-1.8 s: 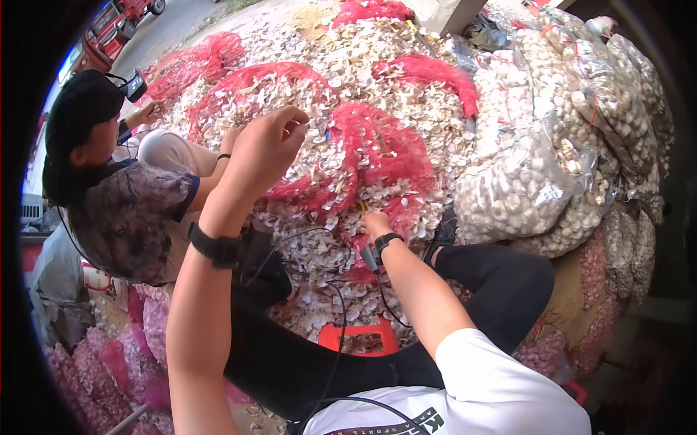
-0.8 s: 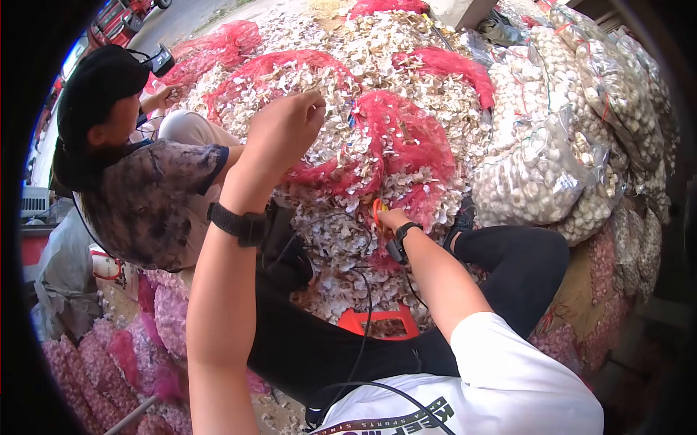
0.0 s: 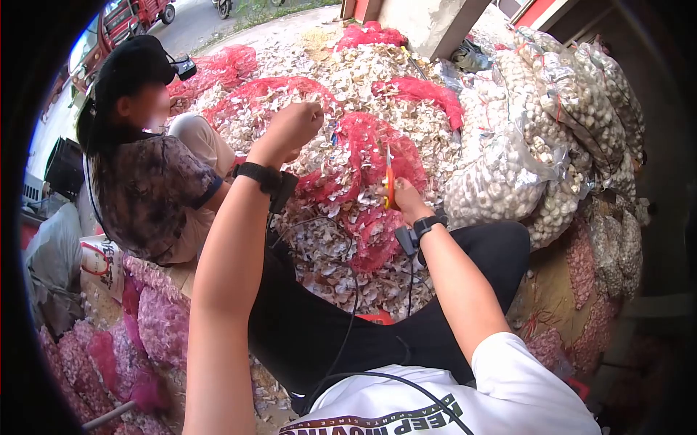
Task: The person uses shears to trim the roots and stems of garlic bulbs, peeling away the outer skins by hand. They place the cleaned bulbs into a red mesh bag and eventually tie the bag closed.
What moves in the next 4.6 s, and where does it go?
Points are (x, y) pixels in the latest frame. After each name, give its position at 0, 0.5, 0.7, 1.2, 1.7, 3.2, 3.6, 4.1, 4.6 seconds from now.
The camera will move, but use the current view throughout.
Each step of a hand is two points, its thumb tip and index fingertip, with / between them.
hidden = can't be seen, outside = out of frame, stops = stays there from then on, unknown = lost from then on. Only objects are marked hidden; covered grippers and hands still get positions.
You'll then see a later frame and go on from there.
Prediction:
orange and yellow handled shears: (389, 182) (392, 151) (395, 120) (437, 99) (442, 108) (415, 112) (406, 106) (398, 103) (400, 104)
left hand: (322, 119)/(319, 117) (324, 119)/(321, 118) (322, 121)/(320, 120) (315, 152)/(314, 155) (311, 151)/(309, 144) (333, 141)/(333, 137) (330, 134)/(328, 135) (340, 144)/(339, 145) (331, 140)/(331, 140)
right hand: (380, 184)/(387, 179) (382, 151)/(409, 133) (388, 147)/(420, 97) (432, 99)/(439, 84) (437, 106)/(446, 101) (406, 117)/(418, 118) (398, 108)/(411, 110) (389, 104)/(404, 107) (391, 102)/(406, 109)

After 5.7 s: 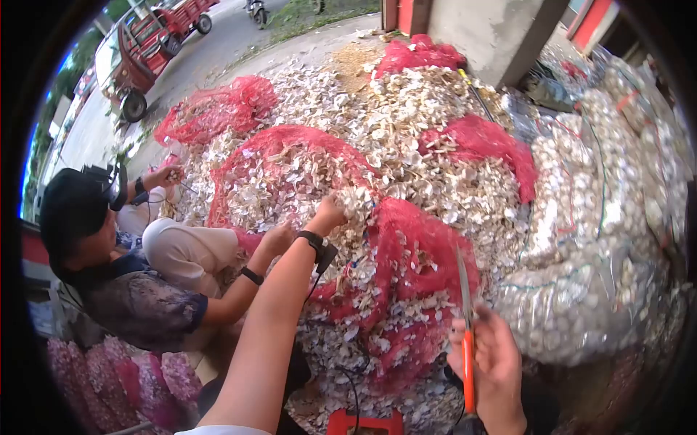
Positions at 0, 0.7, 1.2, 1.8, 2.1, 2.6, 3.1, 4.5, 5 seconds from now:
orange and yellow handled shears: (467, 332) (476, 389) (419, 363) (429, 369) (459, 363) (439, 394) (419, 378) (445, 361) (442, 374)
white garlic bulb: hidden hidden (383, 357) (388, 368) (403, 374) (359, 338) (387, 355) (397, 360) (407, 375)
handful of garlic skins and cloves: (353, 202) (387, 385) (365, 369) (364, 394) (362, 381) (341, 367) (364, 379) (369, 379) (376, 397)
left hand: (345, 207)/(347, 200) (387, 371)/(427, 370) (376, 351)/(401, 352) (383, 386)/(402, 380) (397, 393)/(414, 368) (334, 344)/(374, 329) (383, 366)/(398, 352) (387, 357)/(397, 348) (395, 377)/(414, 362)
right hand: (450, 353)/(476, 308) (452, 409)/(470, 375) (403, 382)/(422, 344) (410, 387)/(429, 347) (433, 386)/(457, 338) (405, 410)/(445, 359) (404, 389)/(425, 358) (433, 365)/(433, 343) (431, 386)/(427, 356)

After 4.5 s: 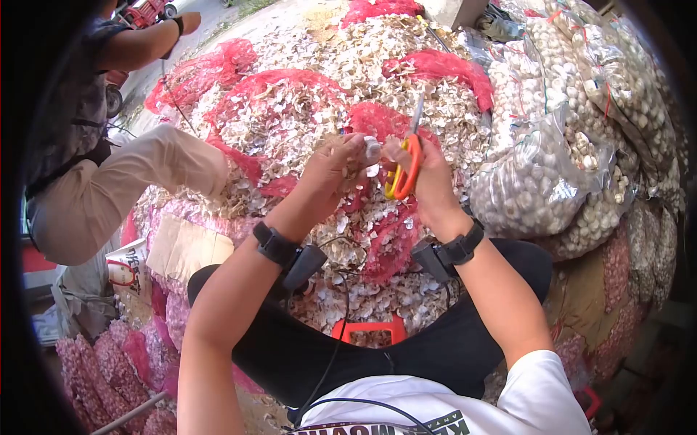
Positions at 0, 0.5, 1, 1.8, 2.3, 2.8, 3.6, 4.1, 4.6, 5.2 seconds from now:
orange and yellow handled shears: (408, 150) (406, 149) (411, 135) (391, 168) (382, 170) (391, 164) (391, 158) (391, 164) (399, 164) (379, 185)
white garlic bulb: (370, 149) (378, 150) (377, 146) (338, 117) (351, 122) (354, 126) (349, 125) (347, 126) (340, 125) (339, 125)
handful of garlic skins and cloves: (351, 171) (357, 176) (357, 169) (333, 147) (324, 134) (339, 154) (334, 154) (332, 156) (322, 158) (323, 154)
left hand: (360, 136)/(368, 140) (366, 136)/(381, 139) (372, 144)/(383, 141) (335, 113)/(343, 118) (355, 129)/(353, 117) (337, 118)/(354, 131) (327, 113)/(342, 128) (327, 112)/(349, 130) (323, 112)/(345, 129) (325, 112)/(339, 127)
right hand: (398, 147)/(396, 140) (398, 150)/(392, 143) (394, 145)/(407, 121) (370, 181)/(395, 146) (376, 177)/(387, 159) (386, 172)/(397, 152) (391, 170)/(399, 142) (387, 169)/(394, 146) (390, 168)/(405, 156) (384, 191)/(397, 162)

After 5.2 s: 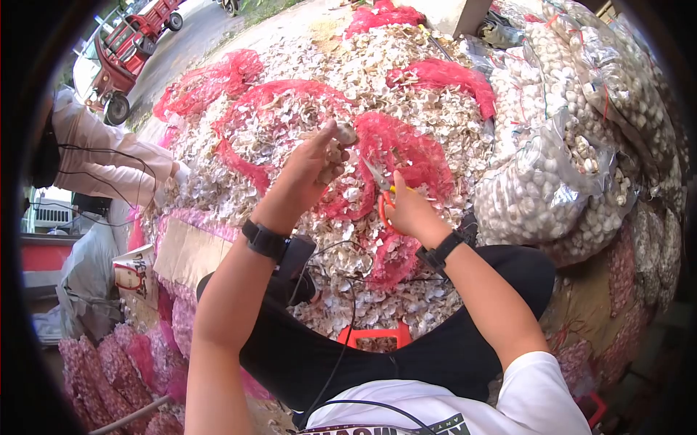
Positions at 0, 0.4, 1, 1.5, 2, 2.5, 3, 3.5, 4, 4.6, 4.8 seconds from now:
orange and yellow handled shears: (384, 194) (385, 191) (389, 223) stops
white garlic bulb: (344, 135) (344, 137) (402, 150) (532, 161) hidden hidden hidden hidden hidden hidden hidden
small garlic bulb: hidden hidden hidden hidden hidden (365, 172) (359, 163) (371, 171) (371, 179) (376, 172) (395, 161)
handful of garlic skins and cloves: (330, 163) (329, 165) (343, 167) (354, 168) (349, 171) (337, 189) (333, 170) (346, 174) (347, 178) (355, 195) (356, 187)
left hand: (331, 122)/(344, 137) (333, 124)/(347, 140) (359, 146)/(372, 157) (358, 137)/(368, 151) (362, 150)/(374, 143) (350, 165)/(366, 162) (357, 171)/(364, 155) (367, 180)/(372, 162) (367, 185)/(371, 172) (367, 168)/(380, 183) (363, 165)/(381, 166)
right hand: (389, 198)/(401, 170) (388, 201)/(392, 187) (397, 155)/(401, 141) (551, 155)/(528, 159) (535, 122)/(525, 117) (369, 189)/(368, 165) (368, 176)/(367, 155) (376, 183)/(378, 188) (377, 188)/(387, 207) (378, 184)/(383, 165) (402, 151)/(400, 152)

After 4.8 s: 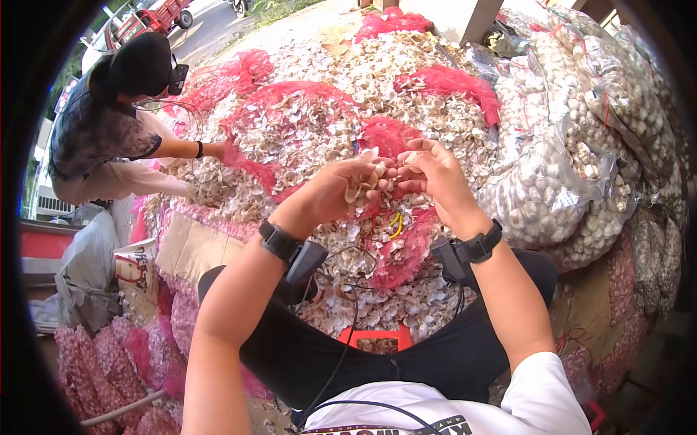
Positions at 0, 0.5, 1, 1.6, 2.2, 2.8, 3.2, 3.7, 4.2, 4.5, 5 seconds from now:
small garlic bulb: (405, 159) (407, 166) (409, 174) (411, 173) (413, 173) hidden hidden hidden hidden hidden hidden
handful of garlic skins and cloves: (366, 183) (367, 188) (367, 188) (373, 187) (359, 177) (365, 179) (367, 178) (356, 176) (333, 157) (322, 156) hidden
left hand: (374, 162)/(391, 163) (378, 164)/(388, 163) (375, 164)/(384, 163) (377, 159)/(391, 167) (371, 163)/(385, 145) (375, 165)/(388, 151) (375, 162)/(386, 158) (367, 158)/(374, 158) (339, 136)/(352, 139) (318, 121)/(320, 138) (294, 129)/(294, 152)
right hand: (412, 149)/(410, 150) (398, 168)/(398, 162) (387, 172)/(388, 158) (389, 175)/(390, 162) (414, 137)/(398, 149) (377, 166)/(377, 189) (386, 172)/(379, 187) (401, 156)/(403, 156) (396, 163)/(397, 164) (397, 167)/(397, 168) (394, 214)/(392, 213)

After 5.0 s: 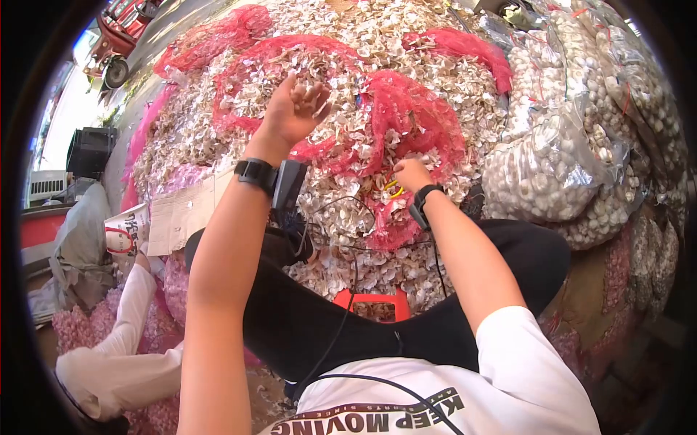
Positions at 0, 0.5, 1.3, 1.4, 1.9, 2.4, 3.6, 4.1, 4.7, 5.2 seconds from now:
left hand: (293, 75)/(292, 99) (320, 189)/(324, 191) (322, 197)/(324, 205) (317, 190)/(324, 197) (371, 133)/(386, 138) (433, 111)/(454, 143) (137, 120)/(156, 103) (134, 198)/(146, 185) (244, 164)/(256, 153) (142, 197)/(149, 190)
right hand: (398, 172)/(395, 171) (390, 189)/(391, 185) (392, 186)/(397, 188) (397, 183)/(401, 185) (383, 128)/(385, 131) (470, 125)/(466, 137) (608, 133)/(588, 123) (511, 132)/(484, 131) (509, 129)/(486, 129) (556, 123)/(538, 119)

